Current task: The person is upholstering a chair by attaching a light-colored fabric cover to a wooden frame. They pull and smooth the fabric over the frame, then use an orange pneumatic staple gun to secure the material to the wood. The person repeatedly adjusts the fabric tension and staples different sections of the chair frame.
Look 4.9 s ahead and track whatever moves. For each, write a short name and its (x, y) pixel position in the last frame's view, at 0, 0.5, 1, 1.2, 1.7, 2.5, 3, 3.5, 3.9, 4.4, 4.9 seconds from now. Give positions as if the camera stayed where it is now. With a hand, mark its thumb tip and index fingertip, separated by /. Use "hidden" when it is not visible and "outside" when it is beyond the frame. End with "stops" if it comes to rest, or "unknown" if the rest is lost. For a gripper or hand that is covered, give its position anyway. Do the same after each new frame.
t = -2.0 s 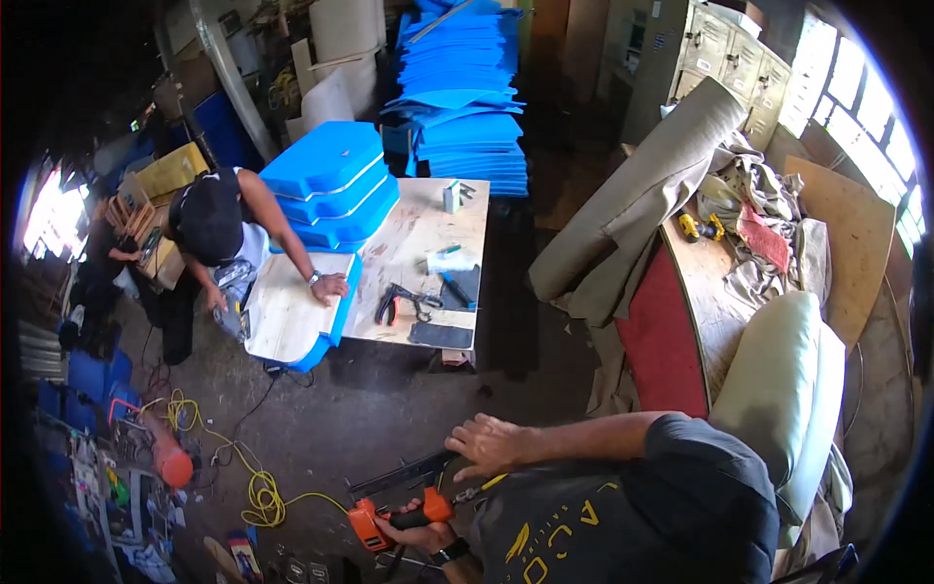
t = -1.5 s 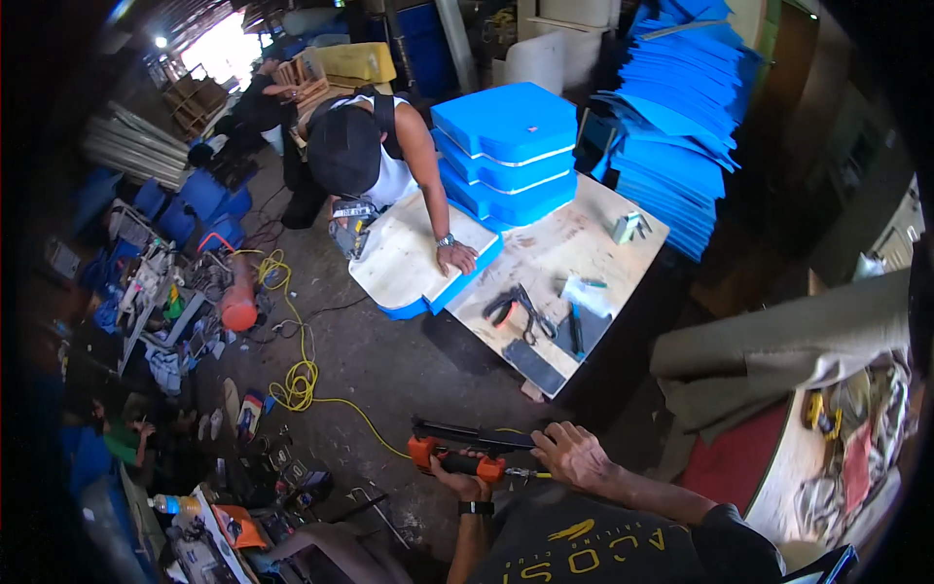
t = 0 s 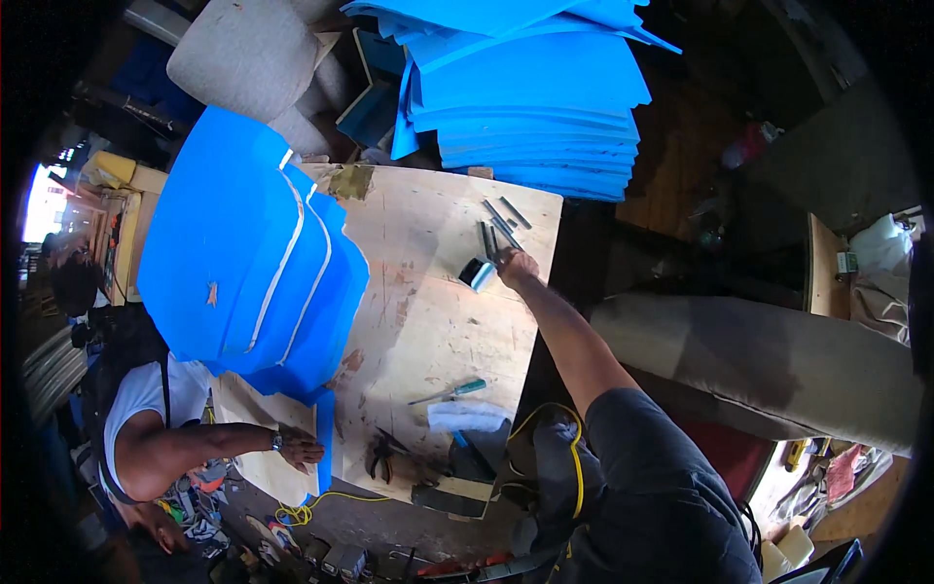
orange pneumatic staple gun: (464, 566) (459, 558) (446, 557) (444, 568) outside outside outside outside outside outside outside
strip of metal staples: (506, 237) (534, 336) outside outside outside hidden hidden hidden hidden hidden hidden
wooden chair section with cream cover: (788, 552) (788, 552) (788, 552) (788, 552) (788, 552) (788, 552) (788, 552) (788, 552) (788, 552) (788, 552) (723, 553)
left hand: (394, 560)/(398, 529) (412, 571)/(420, 545) (394, 569)/(409, 535) (397, 576)/(415, 546) outside outside outside outside outside outside outside
right hand: (498, 264)/(498, 257) (544, 335)/(550, 335) outside outside outside outside outside outside outside outside outside

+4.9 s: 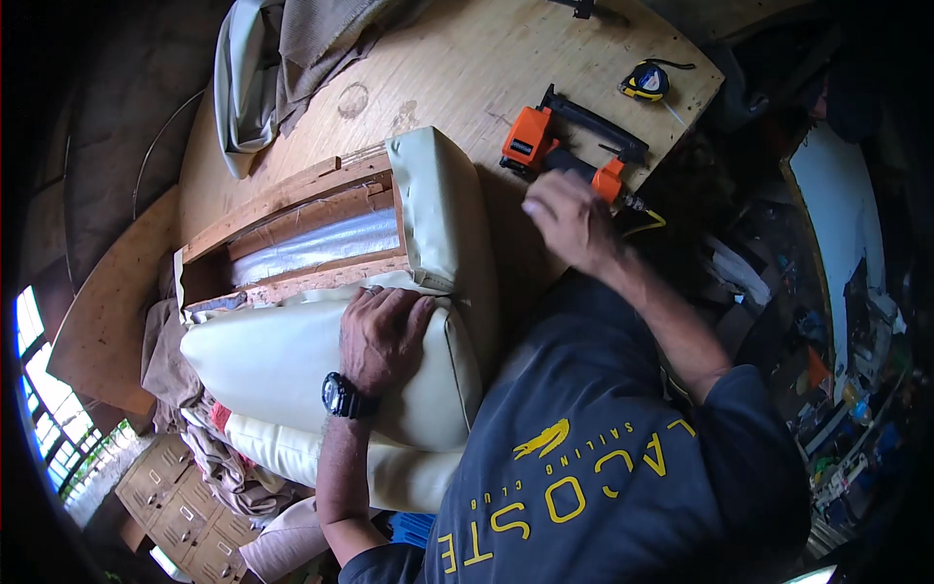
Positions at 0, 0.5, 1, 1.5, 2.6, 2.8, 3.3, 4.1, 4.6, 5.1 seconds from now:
wooden chair section with cream cover: (333, 314) (337, 320) (342, 327) (343, 323) (352, 329) (351, 333) (355, 334) (355, 326) stops
left hand: (427, 305)/(418, 306) (444, 312)/(432, 314) (443, 303)/(432, 300) (400, 366)/(377, 325) (463, 352)/(420, 296) (468, 349)/(401, 291) (470, 346)/(393, 304) (478, 339)/(407, 276) unknown
right hand: (528, 209)/(538, 198) (445, 350)/(475, 329) (439, 365)/(488, 322) (435, 345)/(475, 330) (464, 302)/(480, 300) (454, 306)/(460, 295) (436, 323)/(433, 301) (457, 323)/(486, 314) (448, 307)/(442, 291) (436, 309)/(423, 287)

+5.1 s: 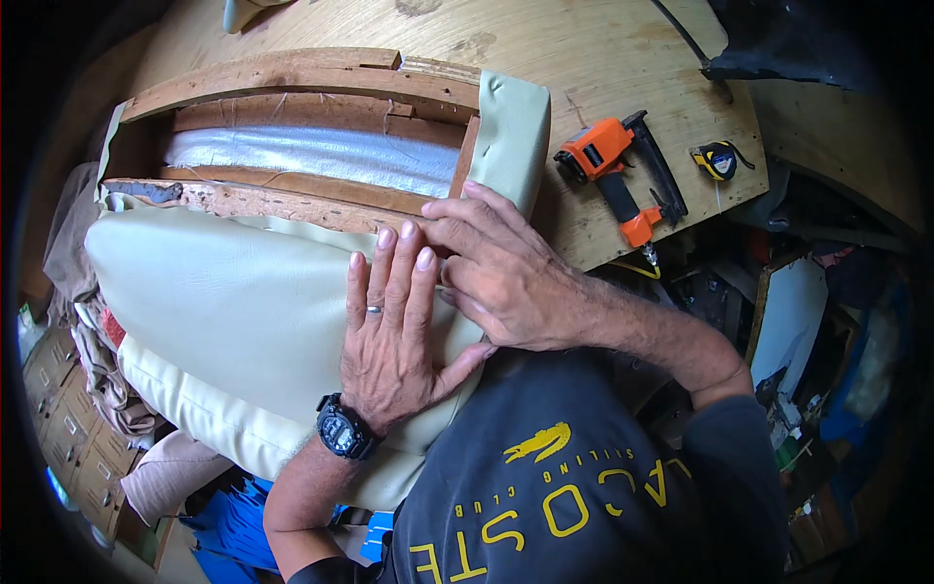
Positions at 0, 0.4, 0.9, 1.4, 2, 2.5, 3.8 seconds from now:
orange pneumatic staple gun: (620, 175) (620, 175) (620, 159) (664, 154) (607, 309) (602, 290) (574, 290)
wooden chair section with cream cover: (299, 255) (304, 254) (286, 291) (273, 285) (278, 286) (277, 286) (265, 283)
left hand: (481, 345)/(426, 250) (414, 295)/(409, 269) (440, 283)/(429, 272) (439, 274)/(427, 264) (445, 263)/(445, 244) (440, 267)/(448, 243) (431, 264)/(422, 260)
right hand: (450, 298)/(440, 264) (462, 289)/(455, 272) (597, 208)/(616, 175) (656, 192)/(659, 161) (631, 353)/(576, 290) (643, 312)/(581, 266) (632, 330)/(581, 269)

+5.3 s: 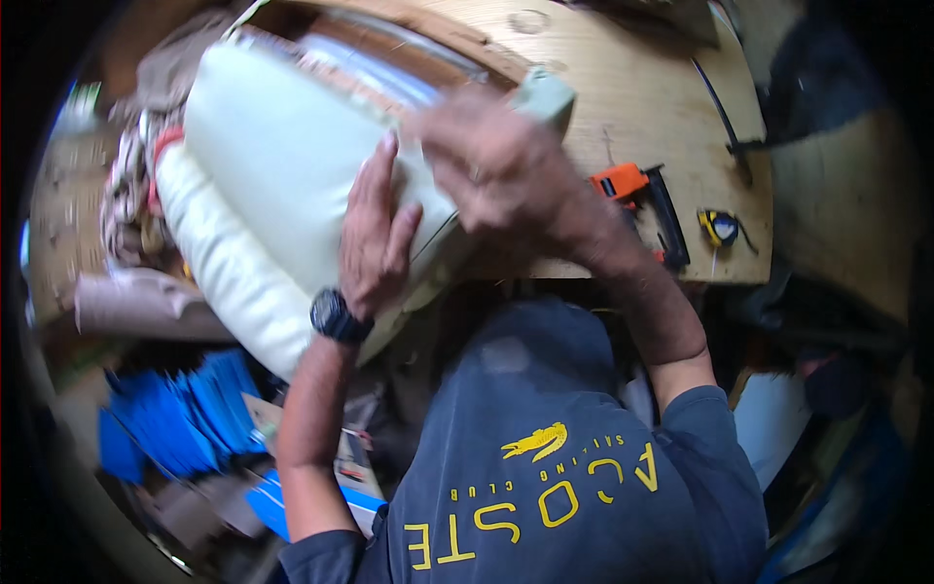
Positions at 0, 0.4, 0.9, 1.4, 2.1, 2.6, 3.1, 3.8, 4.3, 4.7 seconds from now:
wooden chair section with cream cover: (328, 175) (300, 237) (308, 207) (282, 228) (280, 214) (288, 219) (269, 204) (298, 173) (304, 156) (312, 121)
left hand: (416, 209)/(386, 142) (236, 371)/(217, 340) (356, 331)/(324, 339) (285, 352)/(272, 350) (357, 315)/(370, 304) (316, 315)/(334, 303) (291, 346)/(309, 330) (209, 333)/(224, 308) (207, 314)/(201, 307) (344, 123)/(309, 56)
right hand: (428, 167)/(407, 138) (403, 180)/(393, 122) (490, 87)/(509, 90) (406, 229)/(433, 212) (406, 185)/(410, 198) (328, 44)/(344, 29) (356, 11)/outside (558, 40)/(576, 9) (540, 69)/(578, 40) (399, 77)/(411, 61)

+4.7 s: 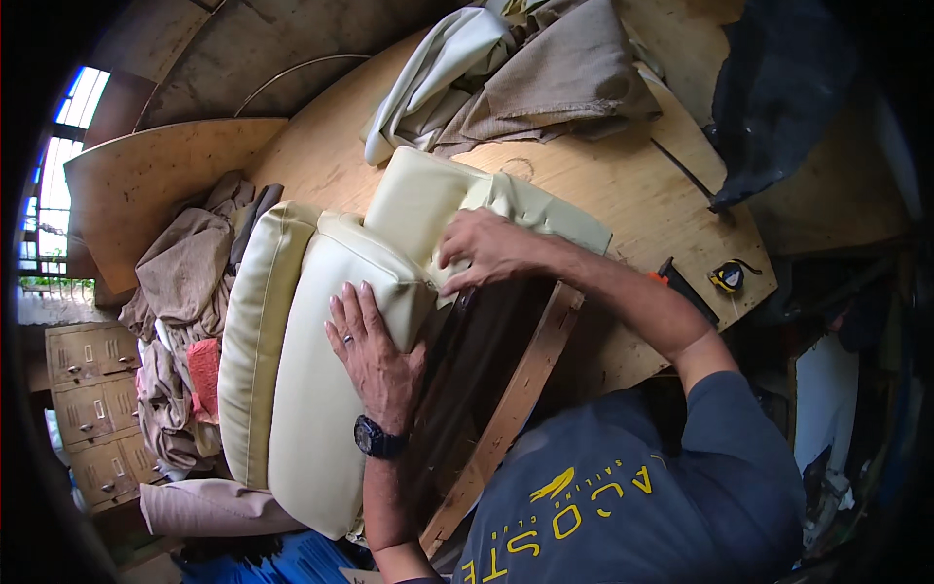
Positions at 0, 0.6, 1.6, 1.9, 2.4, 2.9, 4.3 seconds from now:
wooden chair section with cream cover: (387, 350) (388, 324) (383, 313) (388, 308) (374, 332) (373, 343) (369, 359)
left hand: (414, 343)/(361, 291) (393, 298)/(393, 265) (408, 239)/(401, 253) (412, 287)/(391, 240) (459, 320)/(401, 255) (441, 323)/(403, 256) (402, 438)/(380, 421)
right hand: (448, 287)/(448, 266) (448, 277)/(447, 270) (428, 305)/(429, 299) (439, 302)/(432, 295) (442, 308)/(466, 294) (443, 291)/(447, 298) (440, 298)/(462, 310)

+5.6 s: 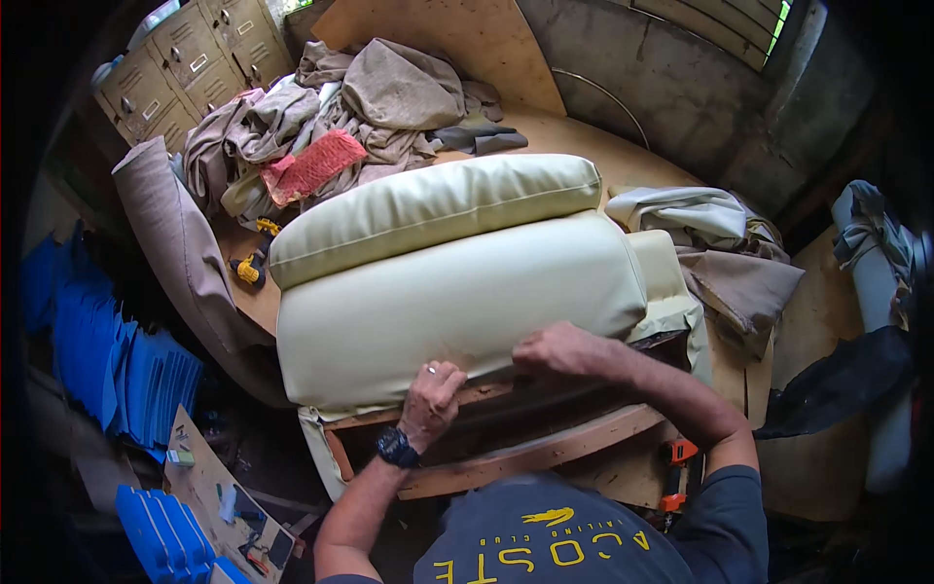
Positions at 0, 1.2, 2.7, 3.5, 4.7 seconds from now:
wooden chair section with cream cover: (474, 314) (435, 319) (450, 323) (498, 315) (539, 316)
left hand: (451, 386)/(461, 379) (400, 314)/(393, 276) (373, 413)/(383, 402) (488, 294)/(483, 249) (593, 334)/(612, 287)
right hand: (526, 356)/(527, 352) (447, 394)/(405, 370) (449, 436)/(404, 398) (437, 451)/(396, 396) (633, 331)/(636, 313)

